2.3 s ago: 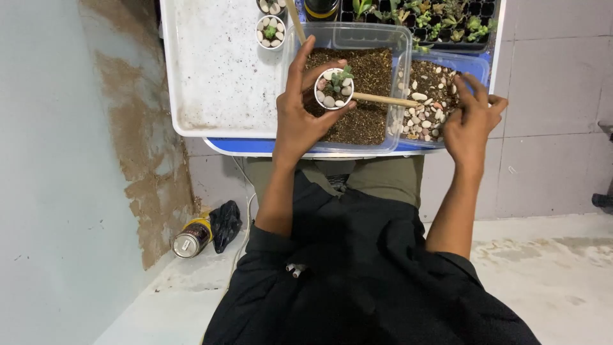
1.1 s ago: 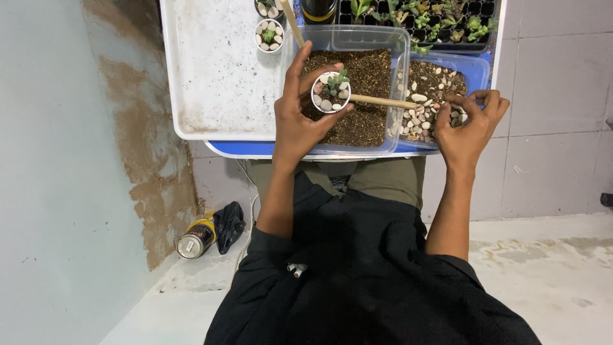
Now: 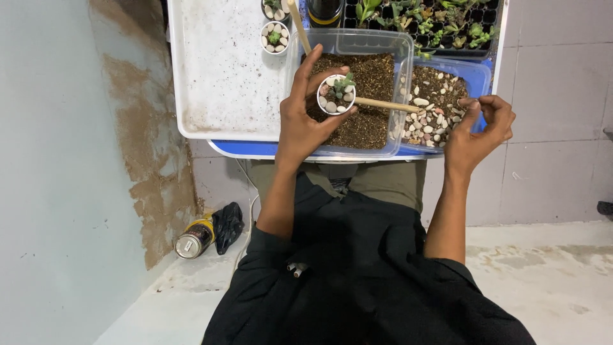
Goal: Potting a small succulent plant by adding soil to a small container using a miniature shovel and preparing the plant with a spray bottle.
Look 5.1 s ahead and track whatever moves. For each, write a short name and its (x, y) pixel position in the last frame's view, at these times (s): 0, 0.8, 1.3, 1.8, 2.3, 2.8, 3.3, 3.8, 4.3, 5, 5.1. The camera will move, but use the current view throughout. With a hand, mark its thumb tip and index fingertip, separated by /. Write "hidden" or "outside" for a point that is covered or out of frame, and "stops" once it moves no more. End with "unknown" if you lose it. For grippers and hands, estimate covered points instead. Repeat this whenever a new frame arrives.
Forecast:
small white pot with succulent and pebbles: (336, 94) (340, 94) (341, 93) (342, 94) (341, 93) (341, 94) (342, 96) (339, 96) (332, 91) (324, 96) (320, 97)
small pebble: hidden (362, 100) (356, 103) (352, 102) (351, 102) (349, 101) hidden hidden hidden hidden hidden
left hand: (357, 109)/(317, 50) (360, 113)/(338, 62) (357, 113)/(339, 62) (356, 114)/(339, 61) (354, 113)/(339, 61) (356, 113)/(340, 60) (359, 114)/(343, 63) (358, 115)/(334, 61) (348, 107)/(316, 59) (341, 114)/(297, 62) (338, 114)/(291, 63)
right hand: (478, 100)/(478, 102) (375, 108)/(377, 99) (358, 102)/(360, 100) (352, 107)/(350, 105) (357, 108)/(350, 104) (359, 104)/(350, 100) (368, 99)/(364, 86) (506, 89)/(503, 103) (486, 99)/(464, 101) stops

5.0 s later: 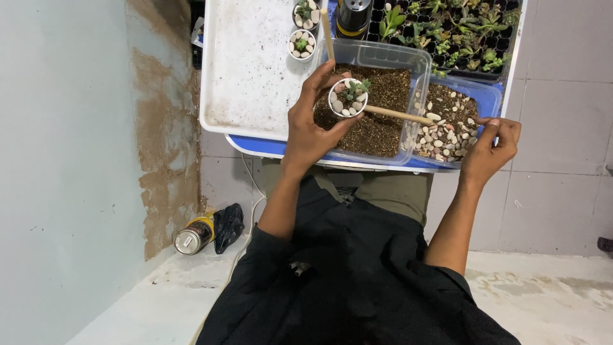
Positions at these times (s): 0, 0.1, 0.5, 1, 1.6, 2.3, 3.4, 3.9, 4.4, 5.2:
small white pot with succulent and pebbles: (348, 98) (344, 98) (293, 80) (278, 73) (264, 40) hidden hidden hidden hidden hidden
stack of black and yellow pots: (353, 18) (353, 18) (353, 18) (353, 18) (353, 18) (353, 18) (353, 18) (353, 18) (353, 18) (360, 7)
small black plastic pot: (356, 5) (356, 5) (356, 5) (356, 5) (356, 5) (356, 5) (356, 5) (356, 5) (356, 5) outside
left hand: (361, 117)/(328, 63) (358, 116)/(323, 63) (311, 95)/(256, 50) (291, 86)/(247, 50) (275, 56)/(237, 12) unknown

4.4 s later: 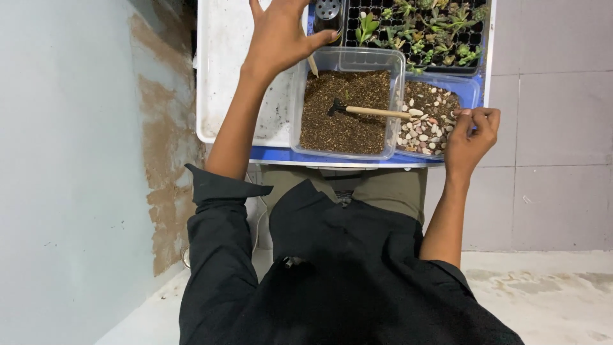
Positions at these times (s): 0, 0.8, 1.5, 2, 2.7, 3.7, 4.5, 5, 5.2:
stack of black and yellow pots: (328, 23) (326, 15) (302, 16) (280, 17) (305, 46) (311, 44) (311, 56) (331, 75) (347, 89)
small black plastic pot: (328, 11) outside hidden hidden (289, 10) (304, 13) (306, 23) (344, 58) (362, 81)

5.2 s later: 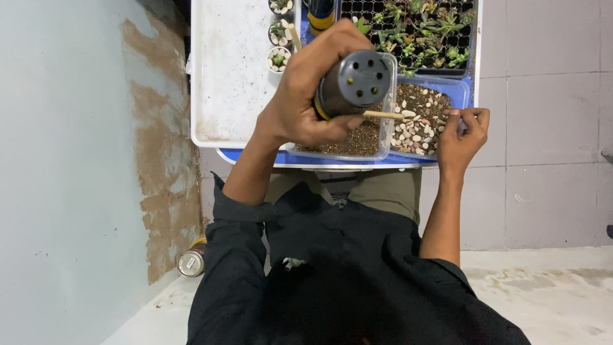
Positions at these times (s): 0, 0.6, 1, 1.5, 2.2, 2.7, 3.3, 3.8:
stack of black and yellow pots: (343, 91) (357, 113) (345, 133) (323, 114) (314, 146) (355, 168) (379, 170) (370, 175)
small black plastic pot: (358, 82) (409, 123) (391, 135) (408, 119) (356, 181) hidden hidden hidden
left hand: (361, 122)/(373, 70) (401, 135)/(420, 86) (380, 164)/(404, 102) (345, 134)/(342, 89) (285, 125)/(301, 84) (370, 184)/(352, 125) (387, 206)/(380, 135) (351, 200)/(360, 130)
right hand: (458, 110)/(444, 113) (405, 146)/(425, 80) (378, 137)/(395, 116) (399, 137)/(429, 107) (337, 192)/(338, 161) (350, 179)/(361, 161) (363, 160)/(372, 148) (368, 174)/(366, 165)

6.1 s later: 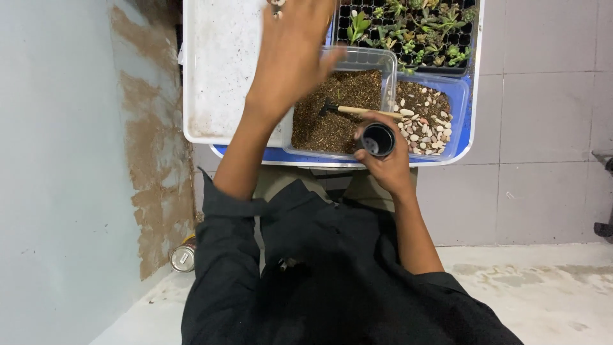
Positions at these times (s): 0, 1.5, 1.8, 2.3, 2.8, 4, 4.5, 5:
small black plastic pot: (376, 140) (310, 98) (318, 95) (317, 100) (314, 102) (304, 100) (305, 103) (296, 98)
miniature shovel with wooden handle: (360, 111) (360, 111) (366, 102) (366, 116) (353, 124) (346, 115) (347, 115) (365, 104)
left hand: (342, 54)/outside (321, 107)/(302, 65) (326, 109)/(307, 64) (326, 111)/(315, 74) (322, 113)/(313, 81) (313, 113)/(305, 72) (315, 114)/(304, 75) (305, 108)/(283, 69)
right hand: (349, 151)/(363, 115) (387, 119)/(392, 99) (392, 112)/(387, 100) (391, 127)/(384, 118) (375, 129)/(368, 121) (365, 120)/(361, 110) (362, 116)/(363, 111) (378, 108)/(379, 105)

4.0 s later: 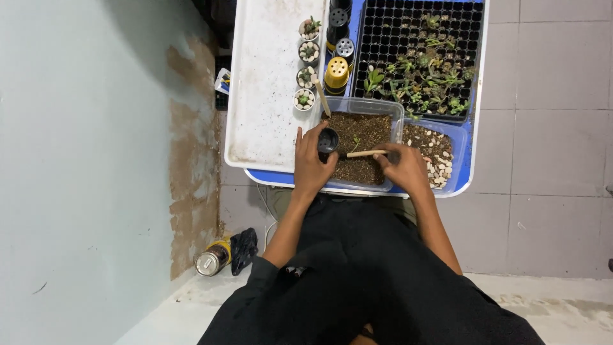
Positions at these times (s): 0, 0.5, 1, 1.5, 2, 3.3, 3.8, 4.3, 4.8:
small black plastic pot: (327, 142) (327, 144) (320, 140) (330, 138) (343, 142) stops
miniature shovel with wooden handle: (360, 154) (362, 153) (377, 146) (393, 132) (385, 142) (372, 151) (375, 154) (392, 145) (365, 149)
left hand: (333, 151)/(328, 121) (335, 152)/(327, 123) (327, 147)/(311, 119) (332, 150)/(314, 118) (339, 155)/(331, 117) (340, 154)/(337, 125) stops
right hand: (376, 159)/(373, 150) (374, 155)/(375, 151) (388, 149)/(388, 147) (409, 136)/(409, 136) (400, 146)/(397, 136) (391, 145)/(392, 138) (393, 146)/(396, 142) (419, 143)/(417, 143) (380, 157)/(377, 149)

